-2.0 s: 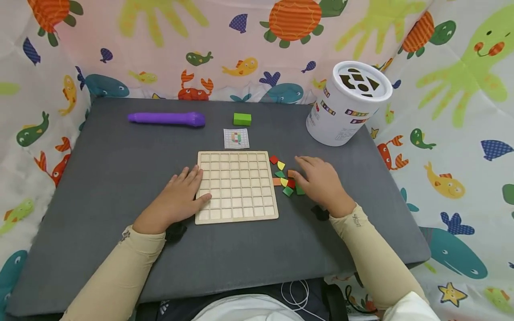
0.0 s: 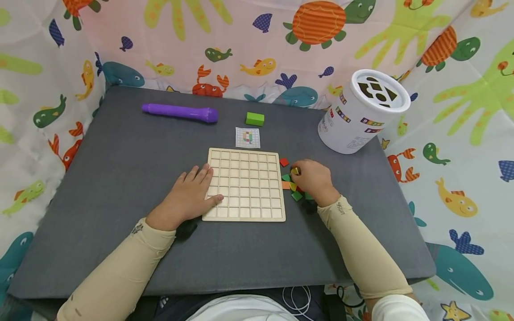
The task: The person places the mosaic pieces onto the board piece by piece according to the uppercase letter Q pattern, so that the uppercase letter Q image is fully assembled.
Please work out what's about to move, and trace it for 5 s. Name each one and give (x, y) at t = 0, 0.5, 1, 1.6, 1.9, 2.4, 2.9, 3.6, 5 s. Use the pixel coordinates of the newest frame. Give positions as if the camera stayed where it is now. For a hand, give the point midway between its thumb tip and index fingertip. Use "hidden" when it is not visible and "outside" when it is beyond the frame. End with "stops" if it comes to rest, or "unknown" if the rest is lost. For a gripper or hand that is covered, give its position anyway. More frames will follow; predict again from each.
yellow quarter-circle tile: (296, 170) (294, 171) (252, 164) (235, 164) stops
red square tile: (284, 162) (284, 162) (284, 162) (284, 162) (284, 162) (285, 165) (287, 169) (252, 167) (247, 164)
right hand: (293, 172) (296, 173) (257, 166) (237, 164) (244, 167) (287, 168) (289, 170) (254, 169) (295, 177)

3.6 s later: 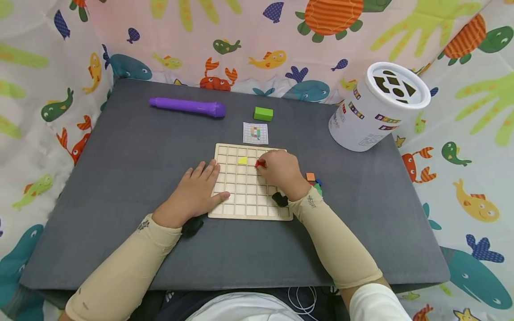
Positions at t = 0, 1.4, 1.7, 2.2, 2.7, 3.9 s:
yellow quarter-circle tile: (302, 185) (302, 185) (302, 185) (303, 183) (303, 184) (305, 174)
right hand: (262, 166) (305, 176) (316, 174) (305, 182) (305, 185) (308, 172)

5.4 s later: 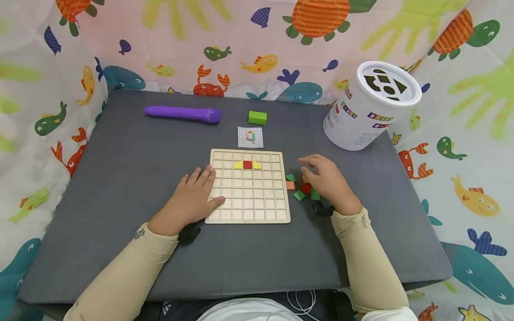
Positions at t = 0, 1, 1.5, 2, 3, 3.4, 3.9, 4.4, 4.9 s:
orange square tile: (305, 178) (306, 179) (265, 168) (236, 173) stops
orange square tile: (291, 185) (291, 185) hidden hidden (291, 185) (291, 187) (291, 187) (269, 178) (236, 182)
right hand: (301, 166) (305, 180) (265, 173) (236, 177) (297, 185) (295, 188) (294, 190) (271, 179) (242, 184)

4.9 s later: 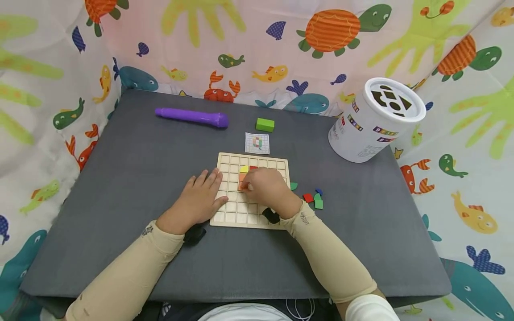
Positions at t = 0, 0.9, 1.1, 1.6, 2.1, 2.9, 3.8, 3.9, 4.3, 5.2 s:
green square tile: (305, 205) (305, 205) (305, 205) (305, 205) (305, 205) (305, 205) (306, 213) (306, 213) (306, 213) (268, 184)
right hand: (248, 189) (270, 190) (286, 192) (299, 195) (307, 196) (320, 202) (310, 216) (310, 216) (311, 216) (274, 187)

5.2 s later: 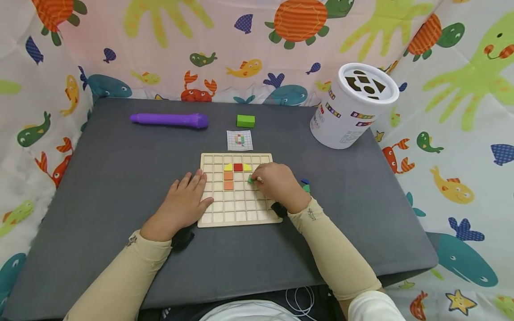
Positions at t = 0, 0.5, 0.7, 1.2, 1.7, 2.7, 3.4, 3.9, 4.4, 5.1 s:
green square tile: (307, 195) (307, 195) (307, 195) (307, 195) (306, 196) (281, 198) (248, 184) stops
right hand: (257, 182) (249, 184) (254, 187) (306, 196) (311, 204) (283, 200) (251, 188) (280, 184) (309, 198) (303, 196)

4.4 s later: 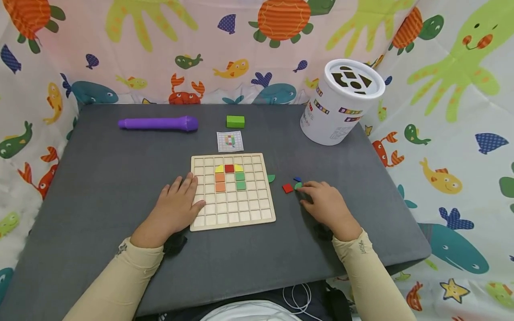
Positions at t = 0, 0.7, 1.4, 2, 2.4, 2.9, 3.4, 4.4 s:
red square tile: (288, 188) (288, 188) (288, 188) (288, 188) (285, 188) (279, 189) (245, 197) (231, 196)
right hand: (300, 196) (294, 194) (292, 194) (291, 189) (287, 192) (280, 192) (248, 199) (235, 201)

